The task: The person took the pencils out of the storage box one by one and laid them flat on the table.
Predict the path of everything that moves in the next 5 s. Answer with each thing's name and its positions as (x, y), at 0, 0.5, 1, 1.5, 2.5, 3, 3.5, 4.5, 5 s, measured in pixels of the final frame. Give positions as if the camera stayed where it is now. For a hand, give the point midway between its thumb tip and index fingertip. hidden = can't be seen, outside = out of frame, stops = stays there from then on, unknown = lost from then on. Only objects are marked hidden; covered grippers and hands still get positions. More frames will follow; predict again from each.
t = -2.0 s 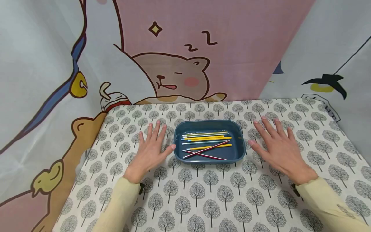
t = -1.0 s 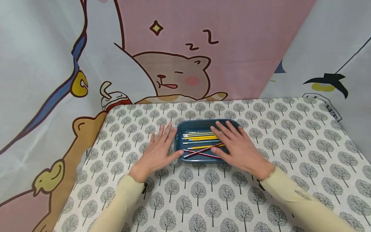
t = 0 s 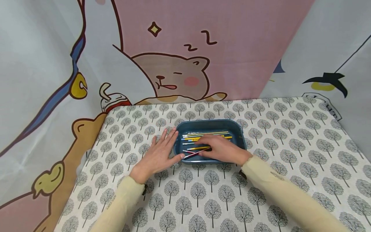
red pencil: (205, 150) (205, 150) (206, 152) (206, 148) (221, 138) (242, 138) (264, 139) (275, 139) (273, 140)
right hand: (200, 150) (201, 154) (203, 155) (203, 151) (221, 141) (241, 140) (263, 140) (274, 140) (270, 141)

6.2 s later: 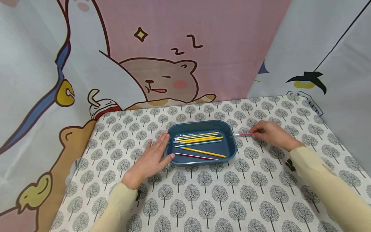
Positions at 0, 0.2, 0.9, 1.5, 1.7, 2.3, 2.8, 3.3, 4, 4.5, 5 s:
right hand: (256, 135) (255, 133) (253, 130) (253, 130) (253, 130) (253, 130) (252, 130) (253, 117) (237, 120) (207, 132) (190, 140)

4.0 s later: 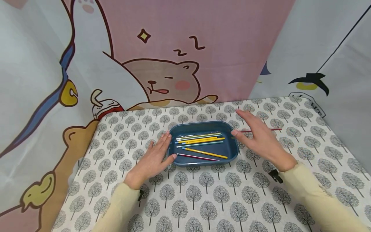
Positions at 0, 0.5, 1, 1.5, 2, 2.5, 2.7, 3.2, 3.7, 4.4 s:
red pencil: (198, 157) (198, 157) (198, 157) (198, 157) (198, 157) (198, 157) (198, 157) (198, 157) (198, 156) (201, 149)
right hand: (239, 121) (209, 133) (192, 141) (188, 148) (190, 154) (191, 156) (192, 158) (192, 160) (194, 157) (196, 151)

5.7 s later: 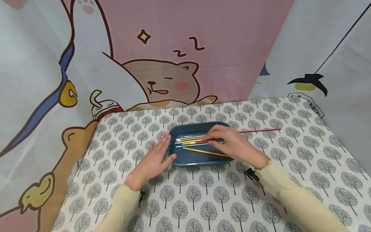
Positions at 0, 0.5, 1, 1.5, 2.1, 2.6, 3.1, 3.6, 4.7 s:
red pencil: (214, 140) (232, 136) (249, 133) (259, 132) (260, 135) stops
right hand: (210, 143) (228, 138) (245, 134) (254, 133) (256, 135) stops

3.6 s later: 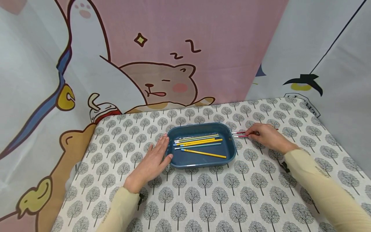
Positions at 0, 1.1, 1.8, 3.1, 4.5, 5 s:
right hand: (252, 136) (251, 137) (251, 137) (253, 127) (207, 139) (198, 141)

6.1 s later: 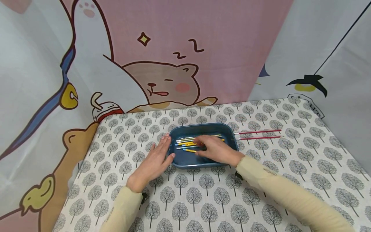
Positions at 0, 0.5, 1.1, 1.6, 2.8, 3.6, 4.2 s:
yellow pencil with blue eraser: (205, 153) (205, 153) (205, 153) (206, 153) (206, 145) (210, 141) (222, 138)
right hand: (198, 149) (198, 152) (200, 153) (201, 153) (203, 145) (206, 142) (219, 140)

